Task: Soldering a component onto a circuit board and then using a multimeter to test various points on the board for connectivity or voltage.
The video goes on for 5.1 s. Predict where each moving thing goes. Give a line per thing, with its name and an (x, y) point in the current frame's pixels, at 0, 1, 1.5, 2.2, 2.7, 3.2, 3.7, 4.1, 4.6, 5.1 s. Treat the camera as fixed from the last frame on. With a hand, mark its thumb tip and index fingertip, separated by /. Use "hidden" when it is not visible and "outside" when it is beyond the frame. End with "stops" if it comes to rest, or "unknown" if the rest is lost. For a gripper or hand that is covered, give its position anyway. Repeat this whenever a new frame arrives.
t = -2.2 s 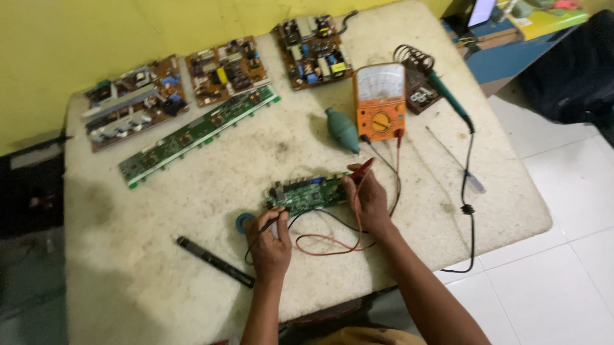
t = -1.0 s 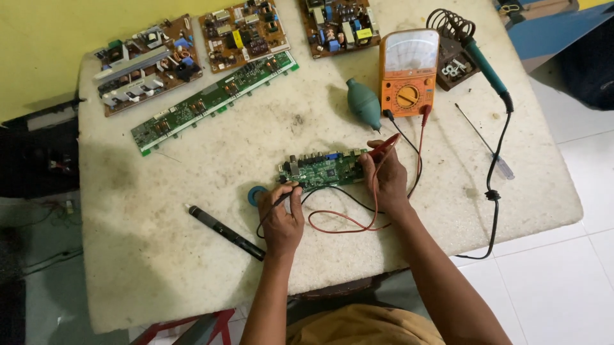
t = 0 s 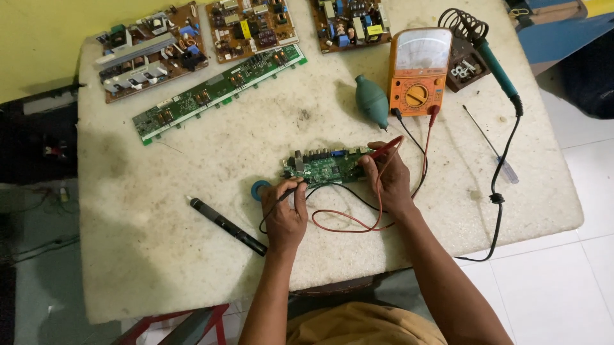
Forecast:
red multimeter probe: (386, 148) (385, 149) (385, 148) (385, 147) (420, 143) (427, 143) (427, 144) (425, 144) (419, 142) (414, 142)
right hand: (367, 157)/(372, 144) (365, 156)/(370, 144) (365, 156)/(370, 144) (365, 155)/(371, 143) (400, 142)/(407, 135) (409, 140)/(414, 135) (408, 140)/(414, 135) (409, 140)/(414, 136) (402, 139)/(407, 136) (396, 140)/(401, 136)

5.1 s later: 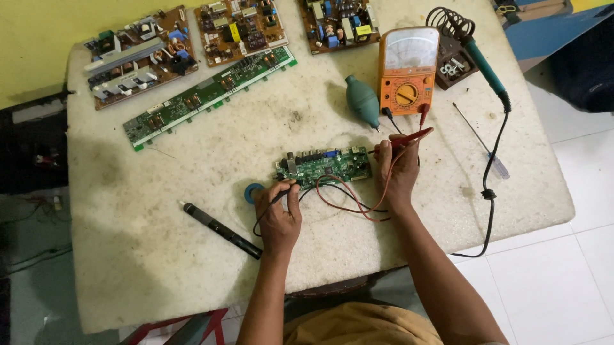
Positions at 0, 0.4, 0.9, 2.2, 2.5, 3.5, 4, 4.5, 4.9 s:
red multimeter probe: (405, 141) (406, 140) (403, 140) (390, 145) stops
right hand: (387, 140)/(392, 136) (385, 139)/(391, 135) (385, 140)/(391, 135) (372, 147)/(377, 140) stops

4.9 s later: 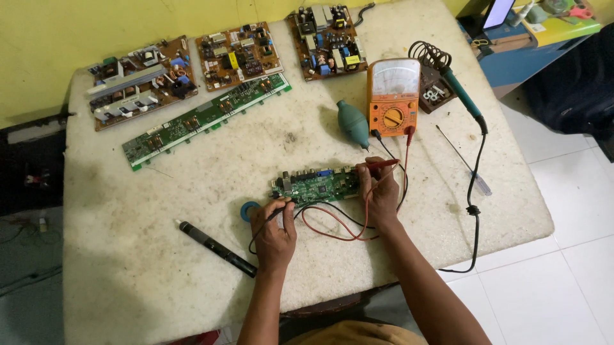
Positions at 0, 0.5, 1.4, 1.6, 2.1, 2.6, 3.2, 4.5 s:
small green circuit board with ports: (317, 186) (317, 186) (317, 186) (317, 186) (317, 186) (317, 186) (317, 186) (299, 156)
red multimeter probe: (379, 165) (380, 167) (372, 169) (392, 166) (404, 184) (413, 181) (411, 191) (406, 199)
black multimeter probe: (277, 212) (277, 212) (276, 214) (275, 213) (307, 240) (351, 245) (357, 238) (357, 238)
left hand: (292, 203)/(287, 203) (292, 203)/(287, 203) (292, 204)/(286, 204) (288, 205)/(287, 207) (316, 239)/(311, 240) (367, 232)/(364, 231) (369, 319)/(352, 275) (261, 162)/(260, 154)
right hand: (362, 167)/(367, 159) (358, 169)/(365, 161) (356, 174)/(361, 169) (385, 168)/(378, 157) (401, 177)/(395, 171) (407, 174)/(400, 169) (392, 176)/(396, 175) (385, 177)/(388, 180)

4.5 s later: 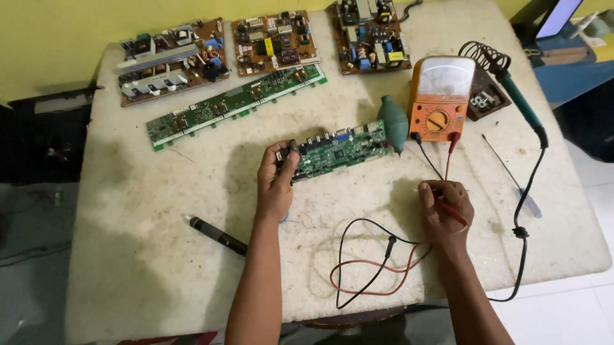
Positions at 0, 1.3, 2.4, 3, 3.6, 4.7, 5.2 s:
small green circuit board with ports: (334, 151) (346, 156) (348, 161) stops
red multimeter probe: (448, 210) (433, 204) (440, 208) stops
left hand: (292, 154)/(292, 145) (305, 153)/(305, 144) (308, 154)/(305, 145) stops
right hand: (424, 184)/(426, 187) (474, 222)/(456, 200) (396, 174)/(392, 161) stops

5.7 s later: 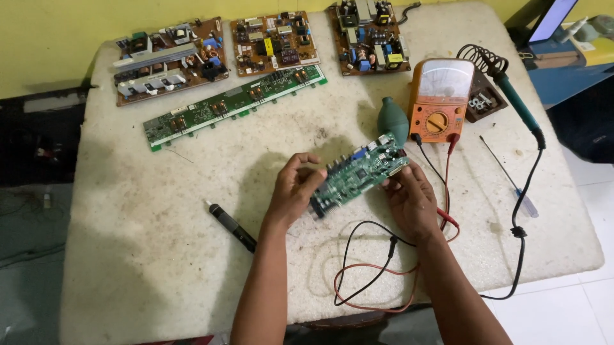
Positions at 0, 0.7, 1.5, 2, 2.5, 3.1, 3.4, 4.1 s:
small green circuit board with ports: (357, 176) (354, 159) stops
left hand: (325, 173)/(321, 161) (344, 187)/(332, 163) stops
right hand: (405, 172)/(399, 158) (368, 192)/(367, 172) stops

